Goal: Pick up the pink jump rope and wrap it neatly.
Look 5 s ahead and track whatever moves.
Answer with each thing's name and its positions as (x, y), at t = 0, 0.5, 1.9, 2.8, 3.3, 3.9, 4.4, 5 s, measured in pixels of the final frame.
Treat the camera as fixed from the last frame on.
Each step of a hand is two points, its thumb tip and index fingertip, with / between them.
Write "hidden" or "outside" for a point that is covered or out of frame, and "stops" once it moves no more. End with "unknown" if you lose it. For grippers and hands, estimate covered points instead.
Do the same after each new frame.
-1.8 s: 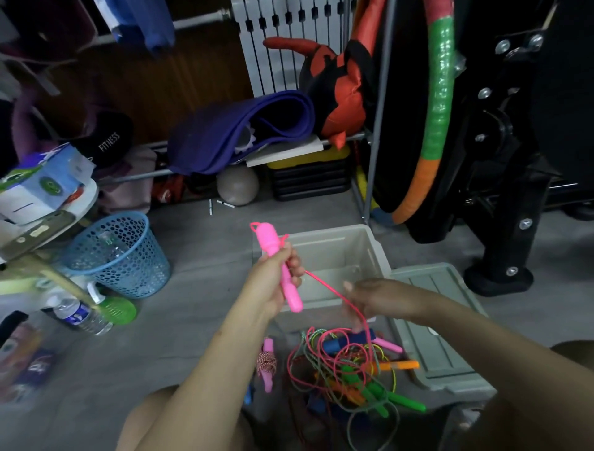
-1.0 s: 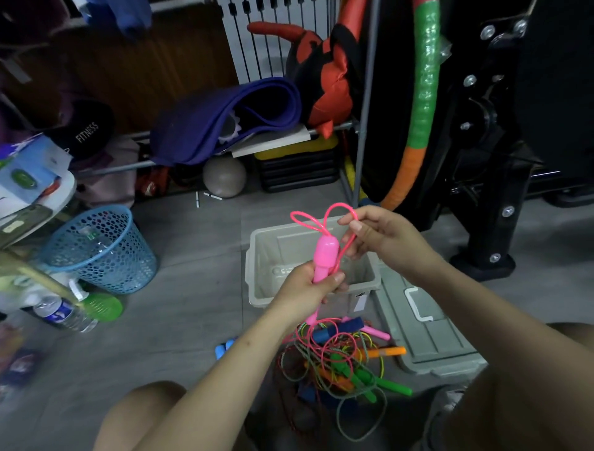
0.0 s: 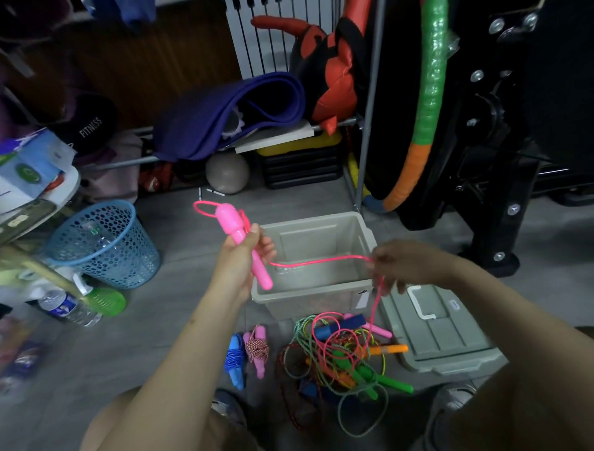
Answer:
pink jump rope: (249, 249) (322, 271) (244, 247) (324, 270) (303, 269) (274, 258) (243, 249) (321, 272)
left hand: (257, 225)/(259, 230) (341, 261)/(349, 252) (247, 221)/(250, 222) (348, 274)/(346, 254) (315, 240)/(322, 248) (276, 220)/(278, 234) (248, 217)/(248, 230) (342, 268)/(346, 249)
right hand: (368, 269)/(374, 280) (345, 222)/(340, 232) (338, 288)/(352, 305) (346, 228)/(329, 230) (347, 241)/(345, 265) (329, 293)/(320, 282) (346, 296)/(355, 308) (349, 215)/(344, 226)

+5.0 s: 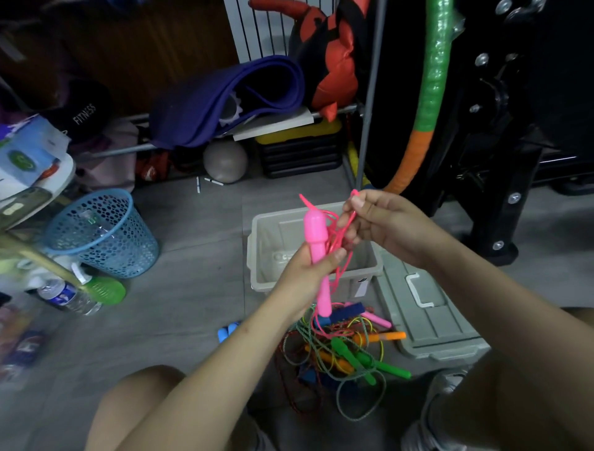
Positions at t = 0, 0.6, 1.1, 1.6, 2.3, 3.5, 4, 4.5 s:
pink jump rope: (321, 259) (292, 243) (249, 235) (312, 246) (298, 241) (327, 257) (324, 253) (306, 245)
left hand: (342, 255)/(347, 236) (299, 213)/(306, 219) (265, 217)/(266, 219) (342, 259)/(340, 234) (307, 221)/(308, 219) (351, 260)/(340, 238) (345, 261)/(344, 244) (318, 233)/(314, 231)
right hand: (350, 201)/(344, 212) (327, 253)/(313, 270) (363, 282)/(368, 286) (352, 206)/(342, 214) (334, 248)/(325, 265) (351, 217)/(348, 226) (348, 213)/(344, 221) (341, 242)/(336, 269)

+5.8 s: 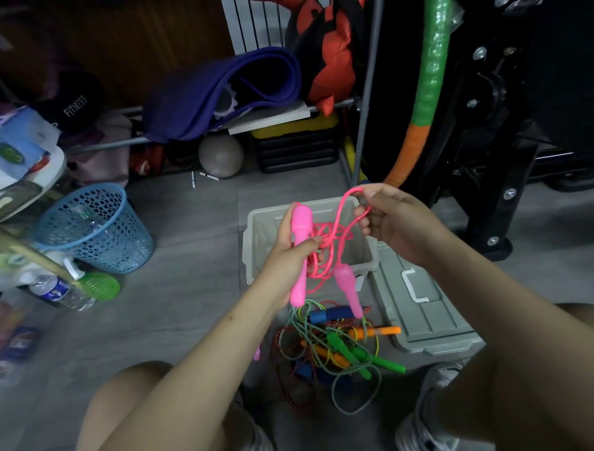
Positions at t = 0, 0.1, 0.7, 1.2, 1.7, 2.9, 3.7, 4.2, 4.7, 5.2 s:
pink jump rope: (316, 253) (317, 253) (321, 248) (305, 245) (302, 253) (333, 275) (328, 263) (319, 255) (314, 253) (319, 253)
left hand: (321, 241)/(301, 202) (319, 234)/(300, 196) (334, 242)/(312, 191) (312, 228)/(292, 202) (298, 226)/(293, 216) (345, 259)/(337, 228) (345, 260)/(351, 277) (334, 249)/(339, 268) (331, 249)/(334, 271) (333, 250)/(337, 267)
right hand: (364, 192)/(352, 194) (358, 195)/(347, 197) (350, 196)/(336, 195) (332, 241)/(343, 231) (323, 255)/(323, 259) (331, 233)/(331, 236) (333, 218)/(335, 232) (352, 197)/(338, 189) (356, 200)/(326, 193) (352, 198)/(357, 241)

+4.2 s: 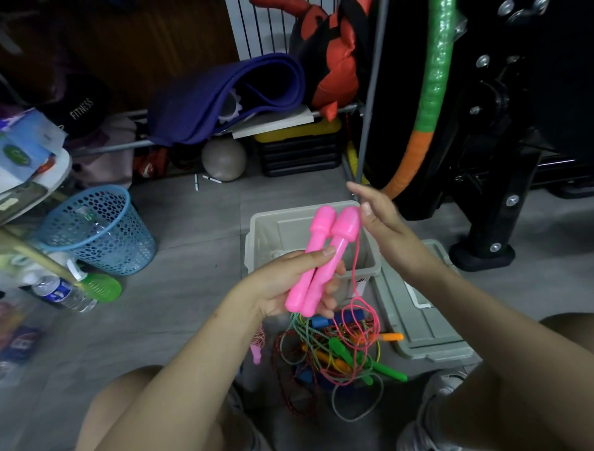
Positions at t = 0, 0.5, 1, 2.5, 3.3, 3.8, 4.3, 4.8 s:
pink jump rope: (323, 260) (318, 258) (323, 258) (300, 235) (312, 254) (347, 287) (337, 292) (340, 286)
left hand: (338, 254)/(343, 273) (335, 254)/(337, 276) (337, 256)/(340, 272) (309, 228)/(322, 229) (330, 260)/(331, 261) (348, 305)/(350, 310) (346, 301)/(354, 299) (348, 287)/(356, 289)
right hand: (356, 203)/(342, 194) (360, 206)/(331, 199) (356, 204)/(361, 247) (315, 256)/(315, 246) (330, 241)/(335, 238) (321, 264)/(325, 257) (324, 258)/(331, 263) (326, 245)/(338, 258)

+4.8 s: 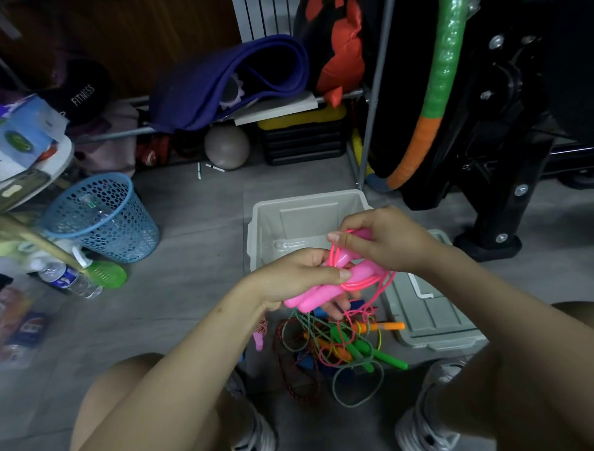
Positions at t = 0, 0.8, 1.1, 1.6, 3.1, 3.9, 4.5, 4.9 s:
pink jump rope: (342, 274) (347, 255) (334, 240) (314, 217) (339, 245) (332, 221) (330, 242) (333, 242)
left hand: (350, 276)/(357, 278) (338, 261)/(328, 274) (325, 249)/(316, 265) (306, 217)/(311, 212) (331, 252)/(337, 235) (321, 220)/(329, 215) (335, 252)/(344, 234) (338, 247)/(340, 225)
right hand: (327, 233)/(339, 246) (343, 216)/(332, 231) (340, 240)/(332, 224) (323, 258)/(322, 255) (344, 237)/(333, 231) (335, 228)/(339, 254) (338, 245)/(345, 241) (334, 231)/(339, 234)

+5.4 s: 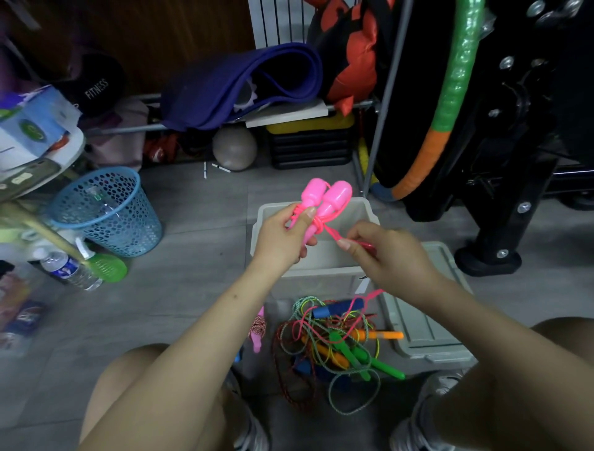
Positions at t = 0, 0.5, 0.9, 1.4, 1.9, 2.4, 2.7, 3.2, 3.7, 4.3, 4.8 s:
pink jump rope: (319, 209) (348, 245) (359, 269) (363, 262) (342, 229) (324, 219) (338, 236) (360, 262) (346, 240) (325, 222) (332, 230)
left hand: (311, 207)/(318, 215) (352, 254)/(350, 227) (359, 275)/(352, 264) (364, 273)/(367, 232) (332, 233)/(336, 206) (324, 216)/(328, 207) (343, 247)/(346, 221) (361, 280)/(358, 223) (336, 243)/(332, 199) (320, 222)/(313, 198) (327, 237)/(325, 202)
right hand: (339, 238)/(348, 244) (353, 223)/(356, 229) (347, 245)/(357, 238) (359, 224)/(362, 235) (365, 221)/(344, 239) (347, 253)/(361, 254) (358, 229)/(360, 235) (353, 234)/(361, 228) (362, 213)/(333, 228) (338, 258)/(339, 266) (346, 244)/(345, 252)

